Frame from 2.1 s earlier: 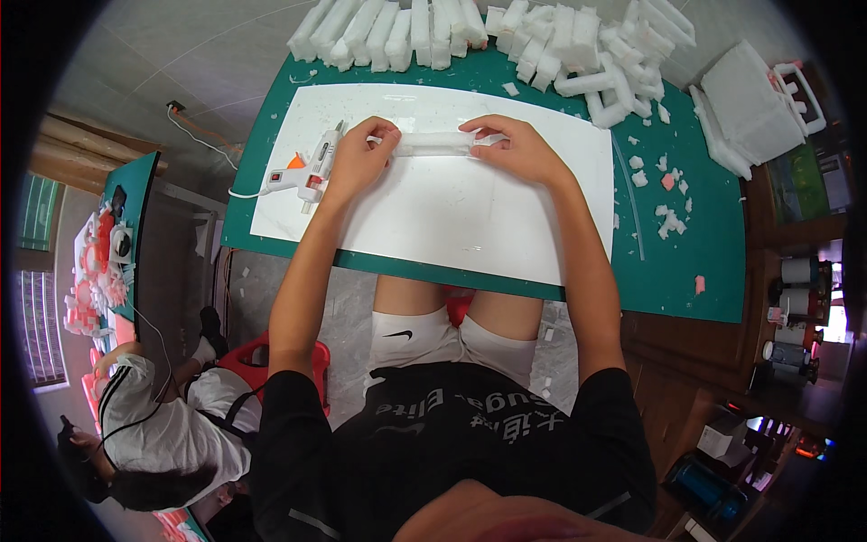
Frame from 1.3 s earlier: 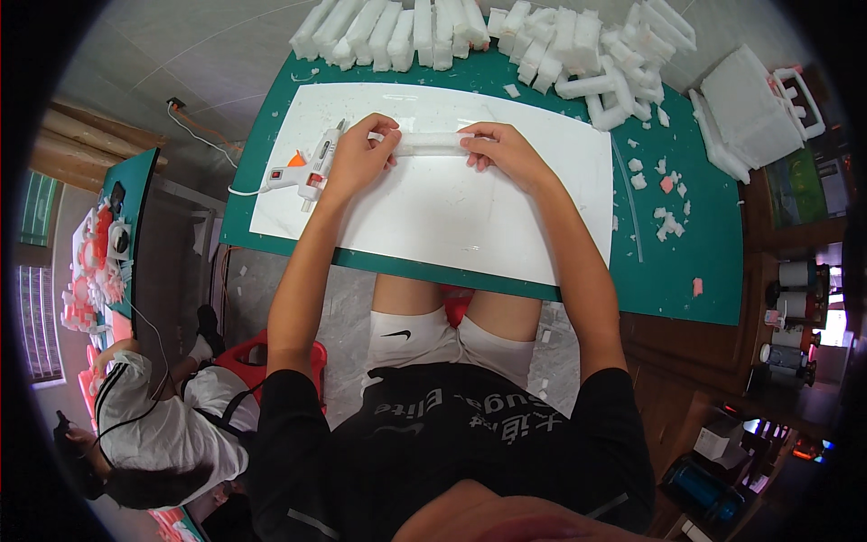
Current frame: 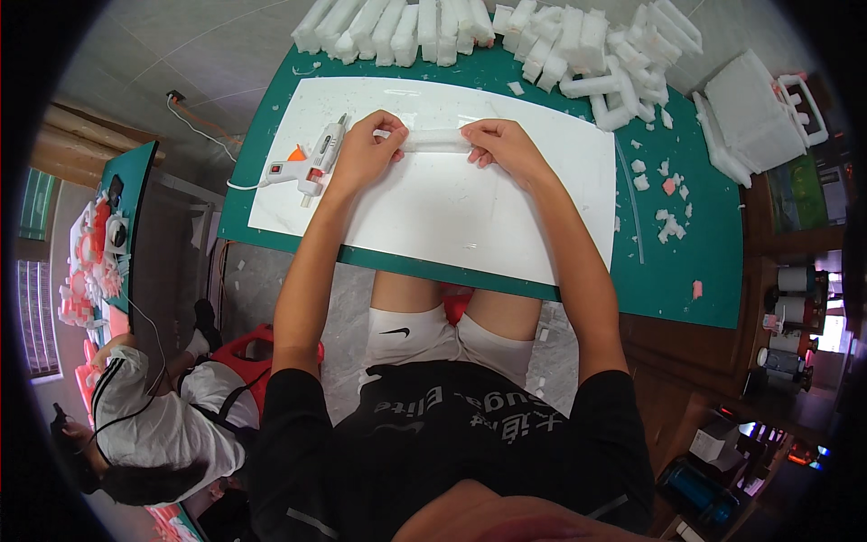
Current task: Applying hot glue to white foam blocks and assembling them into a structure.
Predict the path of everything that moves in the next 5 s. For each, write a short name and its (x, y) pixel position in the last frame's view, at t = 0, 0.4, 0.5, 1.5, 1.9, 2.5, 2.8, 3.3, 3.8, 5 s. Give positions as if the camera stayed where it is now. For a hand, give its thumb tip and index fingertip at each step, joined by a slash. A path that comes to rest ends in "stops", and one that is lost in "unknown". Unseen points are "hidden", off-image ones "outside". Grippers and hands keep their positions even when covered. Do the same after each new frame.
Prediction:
white rectangular foam frame: (435, 140) (434, 139) (434, 140) (427, 160) (448, 169) (523, 143) (531, 147) (534, 151) (532, 150) (688, 14)
left hand: (402, 130)/(399, 129) (403, 131)/(399, 130) (404, 130)/(399, 130) (403, 177)/(402, 138) (422, 188)/(423, 153) (498, 152)/(503, 124) (506, 155)/(509, 128) (507, 158)/(508, 131) (506, 158)/(508, 132) (507, 151)/(521, 123)
right hand: (467, 132)/(461, 136) (466, 133)/(460, 136) (467, 133)/(460, 137) (453, 174)/(448, 144) (471, 183)/(468, 155) (538, 162)/(543, 139) (548, 167)/(553, 144) (548, 170)/(553, 148) (548, 171)/(553, 150) (691, 32)/(711, 28)

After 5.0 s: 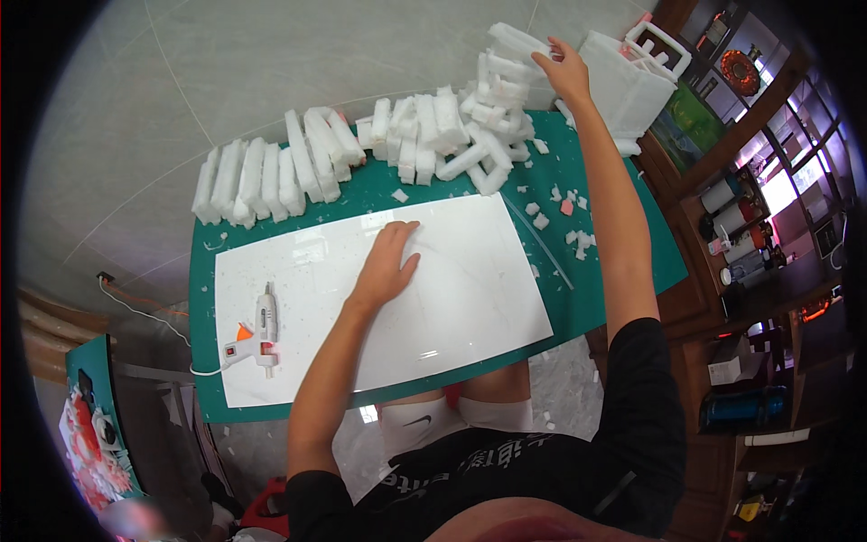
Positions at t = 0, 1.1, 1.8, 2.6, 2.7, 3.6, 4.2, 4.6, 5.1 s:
left hand: (412, 256)/(414, 225) (409, 254)/(413, 229) (422, 414)/(424, 406) (374, 395)/(367, 392) (364, 402)/(359, 399) (244, 373)/(237, 348) (257, 404)/(239, 369) (370, 470)/(353, 457) (409, 462)/(404, 464)
right hand: (529, 54)/(546, 37) (582, 222)/(583, 209) (575, 261)/(572, 250) (576, 261)/(577, 247) (576, 260)/(576, 246) (512, 292)/(510, 276) (474, 336)/(467, 312) (471, 334)/(450, 304) (471, 341)/(444, 305)

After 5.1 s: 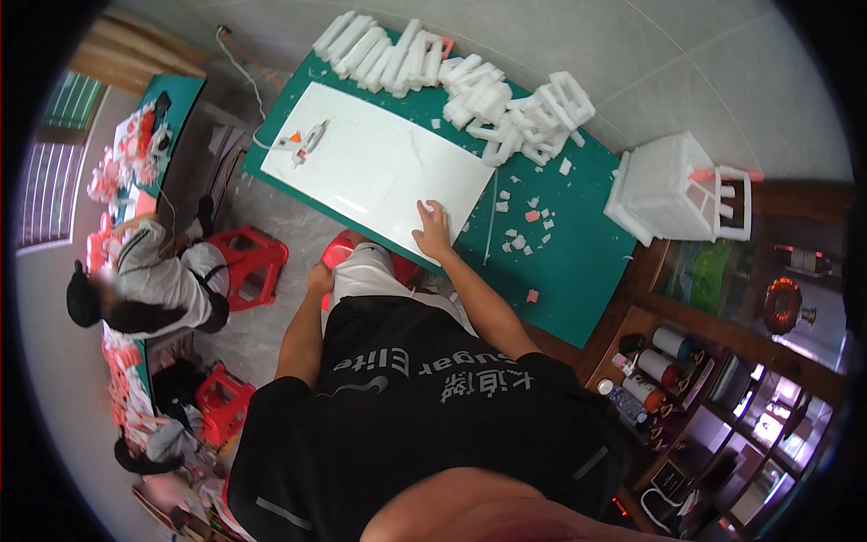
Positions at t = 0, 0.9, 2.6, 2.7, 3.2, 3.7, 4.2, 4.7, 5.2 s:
white foam piece: hidden hidden (356, 132) (354, 129) (358, 146) (355, 154) (388, 163) (382, 156) (370, 140)
thin white foam strip: hidden hidden (419, 167) (449, 177) (539, 251) stops
left hand: (330, 264)/(327, 264) (353, 183)/(355, 183) (350, 121)/(357, 111) (347, 115)/(353, 106) (354, 134)/(361, 126) (355, 146)/(362, 139) (375, 158)/(384, 147) (375, 155)/(383, 145) (375, 125)/(380, 111)
right hand: (416, 230)/(421, 199) (493, 173)/(495, 166) (440, 183)/(434, 182) (463, 192)/(458, 190) (543, 249)/(546, 252) (575, 273)/(582, 272) (400, 174)/(411, 151) (388, 169)/(395, 152) (374, 170)/(380, 163)

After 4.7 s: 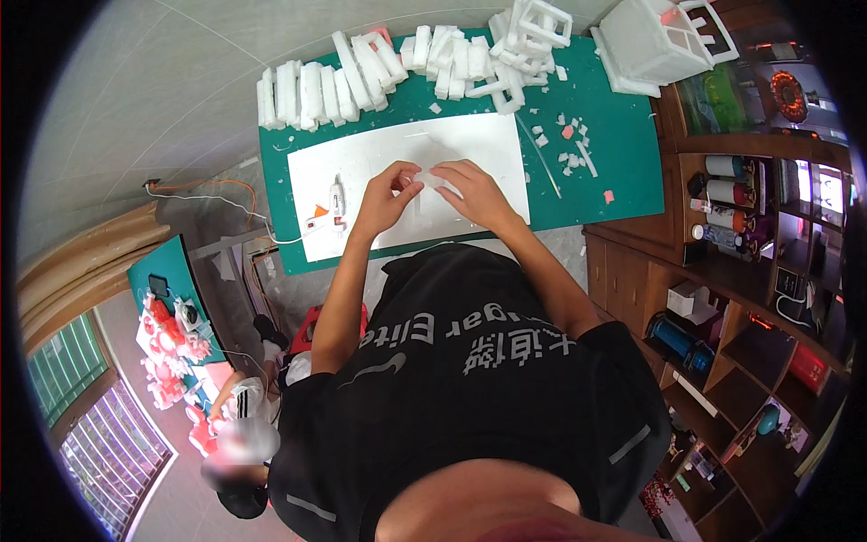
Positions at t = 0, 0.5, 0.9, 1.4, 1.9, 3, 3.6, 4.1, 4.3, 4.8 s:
white foam piece: (425, 180) (403, 175) (415, 175) (411, 167) (424, 167) (405, 181) stops
thin white foam strip: (587, 159) (587, 159) (587, 159) (587, 159) (587, 159) (579, 150) (558, 148) (542, 170) (550, 167) (561, 166)
small white foam scraps: (570, 160) (570, 160) (570, 160) (570, 160) (570, 160) (570, 160) (552, 152) (537, 157) (537, 165) (542, 168)
left hand: (418, 184)/(416, 170) (396, 159)/(388, 144) (416, 192)/(413, 179) (421, 189)/(418, 185) (431, 188)/(427, 186) (418, 198)/(419, 196) stops
right hand: (441, 187)/(436, 169) (428, 197)/(422, 186) (437, 183)/(428, 182) (441, 178)/(432, 179) (445, 183)/(435, 182) (574, 148)/(578, 144) (552, 160)/(557, 158) (535, 178)/(545, 173) (545, 177)/(552, 172) (554, 169)/(562, 172)

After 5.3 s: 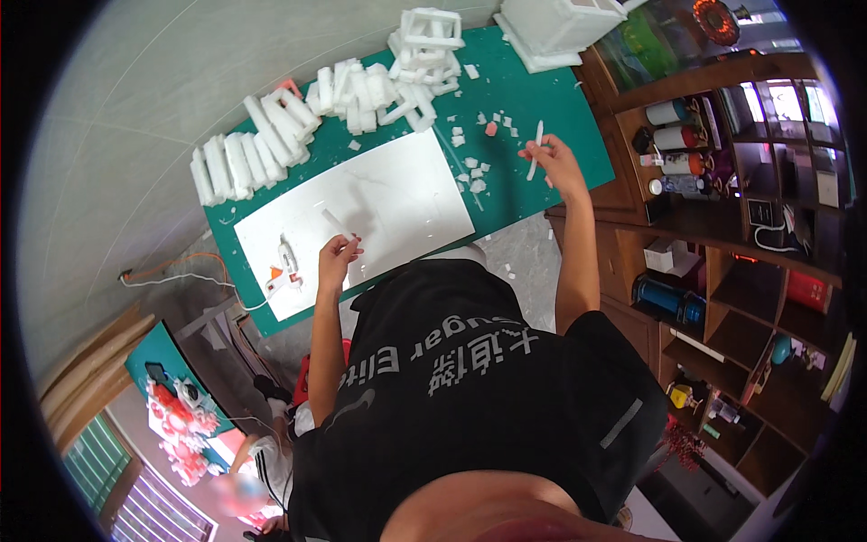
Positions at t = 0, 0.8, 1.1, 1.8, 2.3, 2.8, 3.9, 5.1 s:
white foam piece: (336, 225) (394, 204) hidden hidden hidden hidden hidden hidden
thin white foam strip: (535, 150) (397, 187) (442, 167) (569, 150) stops
long translucent glue stick: (461, 171) (461, 171) (461, 171) (461, 171) (461, 171) (469, 191) (334, 161) hidden
small white foam scraps: (473, 173) (473, 173) (473, 173) (473, 173) (473, 173) (473, 173) (473, 173) (450, 157)
left hand: (355, 238)/(356, 238) (405, 219)/(394, 185) (397, 224)/(383, 188) (349, 250)/(337, 232) (363, 226)/(356, 205) (360, 239)/(355, 221) (349, 160)/(357, 145) (368, 242)/(371, 218)
right hand: (529, 143)/(526, 146) (398, 196)/(397, 188) (438, 174)/(442, 163) (505, 173)/(512, 169) (481, 207)/(488, 206) (498, 225)/(502, 220) (469, 234)/(470, 212) (444, 169)/(449, 146)

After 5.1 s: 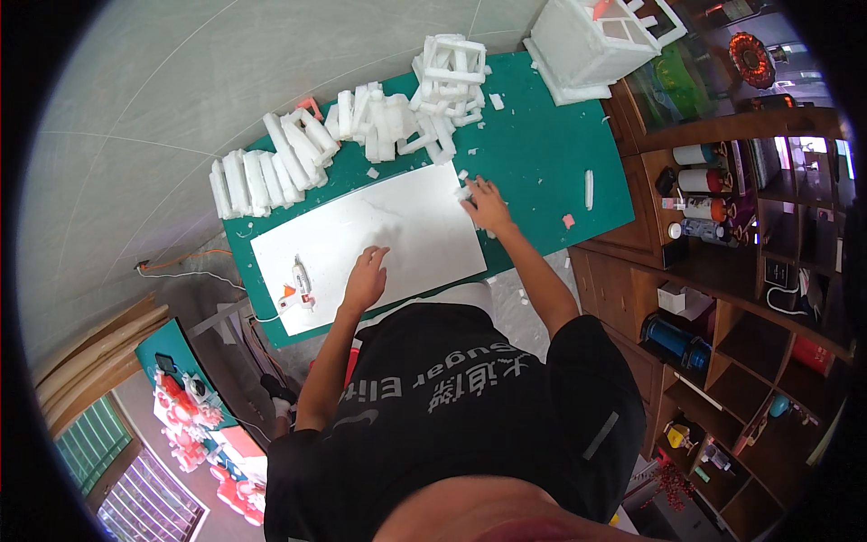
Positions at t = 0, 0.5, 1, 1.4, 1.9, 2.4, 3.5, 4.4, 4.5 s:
white rectangular foam frame: (454, 60) (454, 60) (454, 60) (454, 60) (456, 55) (381, 235) (371, 271) (358, 276) (357, 276)
small white foam scraps: (469, 190) (489, 220) (486, 215) (488, 213) (472, 218) stops
left hand: (380, 270)/(384, 247) (397, 260)/(402, 239) (456, 201)/(465, 182) (409, 229)/(416, 219) (373, 260)/(378, 250) (369, 226)/(367, 202) (356, 249)/(359, 241) (341, 247)/(346, 238) (338, 248)/(345, 239)
right hand: (462, 200)/(469, 176) (468, 177)/(464, 158) (503, 221)/(507, 203) (500, 212)/(507, 194) (469, 77)/(471, 56) (417, 219)/(402, 208) (384, 254)/(373, 236) (379, 251)/(359, 233) (378, 251)/(357, 234)

